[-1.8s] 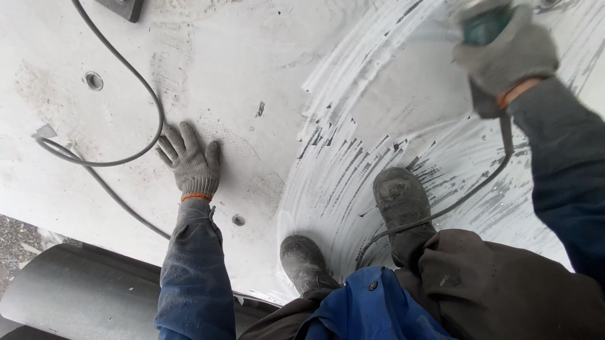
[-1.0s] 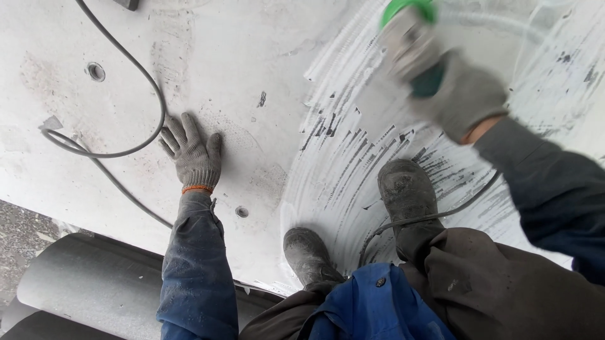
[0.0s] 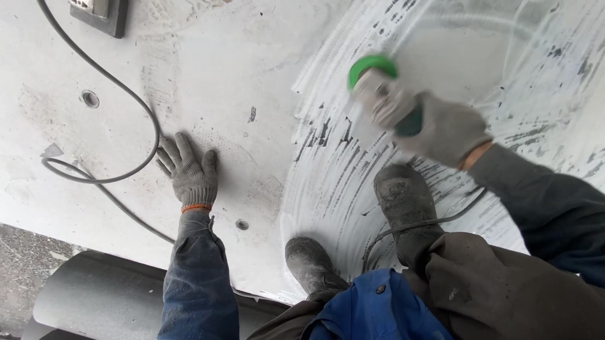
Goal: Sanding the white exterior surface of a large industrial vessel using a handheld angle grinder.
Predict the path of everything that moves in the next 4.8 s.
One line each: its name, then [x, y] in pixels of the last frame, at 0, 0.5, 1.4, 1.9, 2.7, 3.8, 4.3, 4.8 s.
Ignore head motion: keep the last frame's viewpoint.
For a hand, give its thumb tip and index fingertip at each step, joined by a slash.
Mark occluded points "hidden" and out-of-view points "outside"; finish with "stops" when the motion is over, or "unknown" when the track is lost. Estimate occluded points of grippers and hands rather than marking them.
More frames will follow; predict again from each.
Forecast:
angle grinder with green disc: [405, 117] [387, 134] [431, 100] [401, 148] [418, 97] [361, 144] [451, 51] [436, 46]
right hand: [401, 134]/[420, 105] [389, 146]/[406, 116] [421, 121]/[446, 90] [403, 164]/[412, 130] [407, 118]/[431, 89] [362, 155]/[379, 128] [415, 80]/[451, 54] [409, 75]/[433, 52]

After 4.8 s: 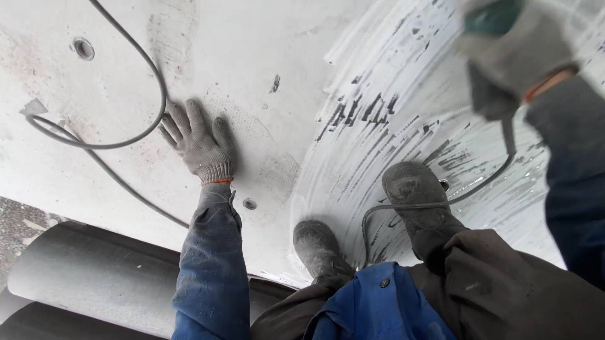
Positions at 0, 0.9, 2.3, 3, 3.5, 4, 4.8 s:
angle grinder with green disc: [492, 24] [541, 41] [552, 14] [539, 22] [369, 105] [451, 45] [479, 49]
right hand: [457, 54]/[483, 30] [492, 21]/[514, 16] [444, 45]/[478, 22] [434, 257]/[435, 239] [365, 135]/[378, 113] [365, 158]/[373, 144] [460, 70]/[493, 49]

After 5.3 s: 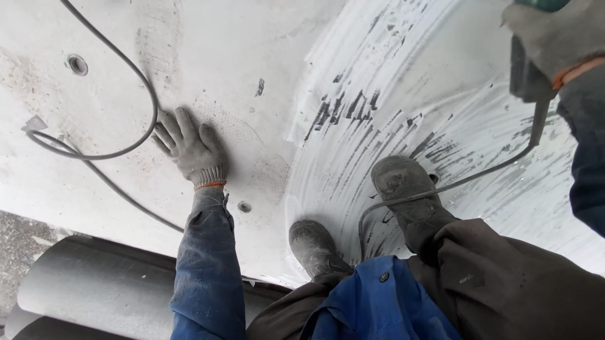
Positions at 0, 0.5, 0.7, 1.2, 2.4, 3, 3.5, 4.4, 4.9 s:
angle grinder with green disc: [532, 33] [426, 113] [540, 50] [455, 106] [406, 154] [448, 138] [515, 59] [419, 144] [432, 75]
left hand: [203, 123]/[176, 109] [202, 122]/[171, 107] [204, 123]/[172, 108] [201, 123]/[168, 109] [201, 122]/[168, 110] [201, 122]/[168, 109] [202, 122]/[171, 110] [350, 164]/[353, 153] [389, 175]/[372, 154]
right hand: [506, 32]/[527, 34] [422, 132]/[444, 103] [492, 51]/[531, 22] [445, 127]/[473, 97] [409, 154]/[428, 126] [443, 149]/[467, 120] [486, 79]/[521, 51] [415, 167]/[452, 148] [413, 101]/[440, 90]

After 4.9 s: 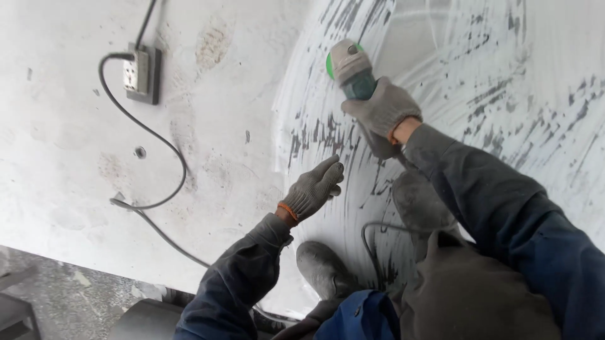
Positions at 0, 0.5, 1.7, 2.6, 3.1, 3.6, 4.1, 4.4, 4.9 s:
angle grinder with green disc: [359, 87] [482, 16] [414, 44] [461, 26] [445, 22] [388, 16] [395, 19] [460, 21] [435, 48]
left hand: [338, 165]/[335, 158] [447, 48]/[444, 70] [389, 78]/[394, 95] [434, 60]/[420, 78] [428, 53]/[420, 75] [382, 54]/[391, 79] [393, 52]/[408, 78] [442, 64]/[444, 84] [418, 83]/[416, 106]
right hand: [348, 108]/[377, 96] [457, 20]/[454, 27] [404, 55]/[400, 58] [438, 34]/[435, 39] [426, 28]/[422, 35] [381, 28]/[381, 40] [388, 33]/[391, 44] [439, 39]/[437, 48] [423, 53]/[420, 60]

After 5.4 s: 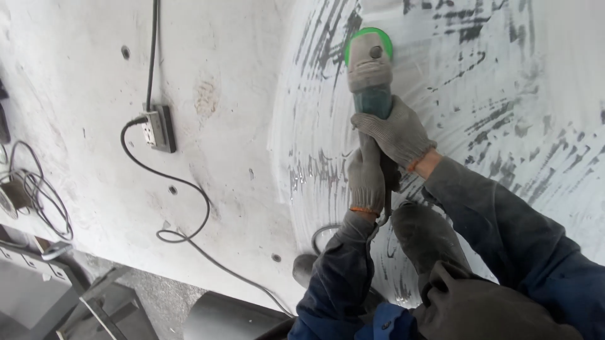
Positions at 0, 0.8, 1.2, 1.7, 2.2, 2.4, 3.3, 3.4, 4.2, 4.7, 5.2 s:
angle grinder with green disc: [372, 100] [443, 107] [344, 130] [340, 139] [415, 128] [336, 151] [416, 114] [440, 106] [384, 105] [437, 89] [407, 106]
left hand: [375, 133]/[381, 141] [418, 148]/[407, 153] [349, 160]/[364, 173] [346, 172]/[362, 182] [398, 164]/[390, 165] [345, 180]/[361, 188] [398, 150]/[396, 159] [412, 146]/[404, 149] [374, 144]/[379, 158] [413, 133]/[406, 141] [397, 143]/[390, 154]
right hand: [360, 116]/[372, 109] [412, 124]/[414, 119] [335, 150]/[346, 139] [334, 160]/[342, 150] [395, 141]/[396, 137] [329, 168]/[337, 162] [395, 130]/[400, 122] [412, 124]/[416, 116] [367, 122]/[371, 114] [415, 107]/[416, 101] [388, 122]/[390, 117]

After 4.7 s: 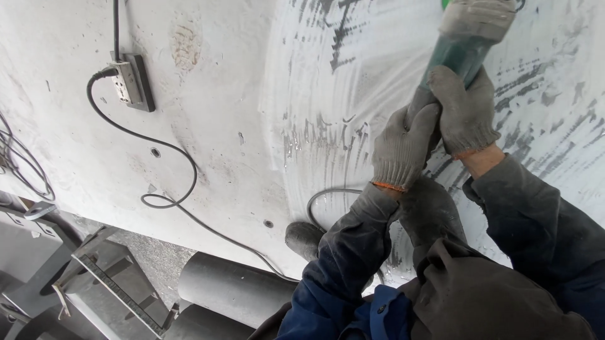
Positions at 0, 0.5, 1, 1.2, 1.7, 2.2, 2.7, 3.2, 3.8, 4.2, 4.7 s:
angle grinder with green disc: [457, 59] [419, 78] [338, 139] [425, 115] [377, 126] [463, 106] [504, 90] [498, 106] [431, 125] [405, 125] [517, 108]
left hand: [424, 110]/[414, 117] [404, 120]/[394, 131] [327, 159]/[351, 161] [396, 126]/[410, 132] [400, 126]/[395, 129] [481, 119]/[460, 118] [515, 107]/[492, 100] [512, 123]/[484, 116] [442, 130]/[431, 127] [417, 132]/[415, 125] [526, 130]/[512, 115]
right hand: [431, 80]/[431, 72] [397, 97]/[398, 90] [336, 162]/[353, 146] [412, 134]/[426, 123] [385, 144]/[408, 130] [445, 137]/[473, 126] [468, 118]/[493, 107] [467, 134]/[486, 125] [414, 146]/[439, 131] [398, 143]/[424, 124] [488, 136]/[507, 127]

